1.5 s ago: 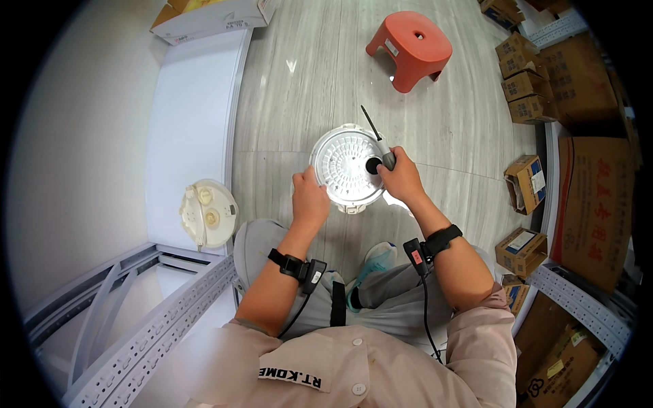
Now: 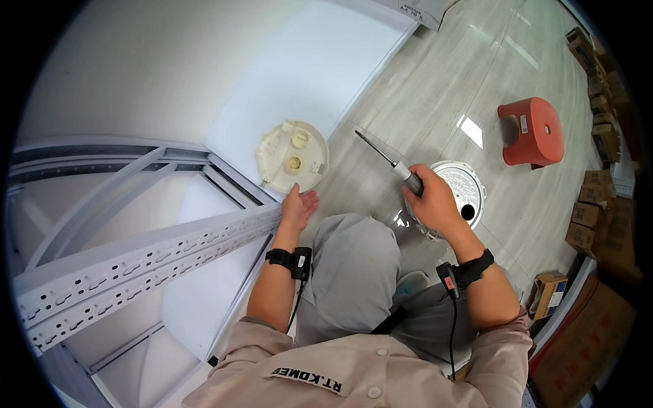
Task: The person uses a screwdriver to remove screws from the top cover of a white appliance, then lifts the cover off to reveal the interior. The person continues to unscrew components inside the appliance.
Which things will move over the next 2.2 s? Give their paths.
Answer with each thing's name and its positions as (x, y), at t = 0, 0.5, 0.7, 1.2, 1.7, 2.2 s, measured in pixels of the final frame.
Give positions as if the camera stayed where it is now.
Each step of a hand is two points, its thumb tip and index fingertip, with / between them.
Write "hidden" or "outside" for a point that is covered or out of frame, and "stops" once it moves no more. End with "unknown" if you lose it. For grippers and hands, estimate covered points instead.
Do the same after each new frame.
grey-handled screwdriver: (401, 169) (387, 183) (400, 177) (497, 172) (496, 198) (484, 207)
round cream plastic appliance cover: (293, 158) (302, 154) (314, 145) (424, 145) (457, 199) (453, 206)
left hand: (298, 184)/(307, 190) (307, 186)/(312, 187) (310, 181)/(316, 181) (376, 164)/(376, 166) (407, 193)/(407, 197) (405, 201)/(405, 206)
right hand: (406, 191)/(411, 174) (393, 203)/(398, 187) (399, 197)/(406, 183) (479, 180)/(485, 180) (483, 210)/(489, 207) (473, 220)/(482, 216)

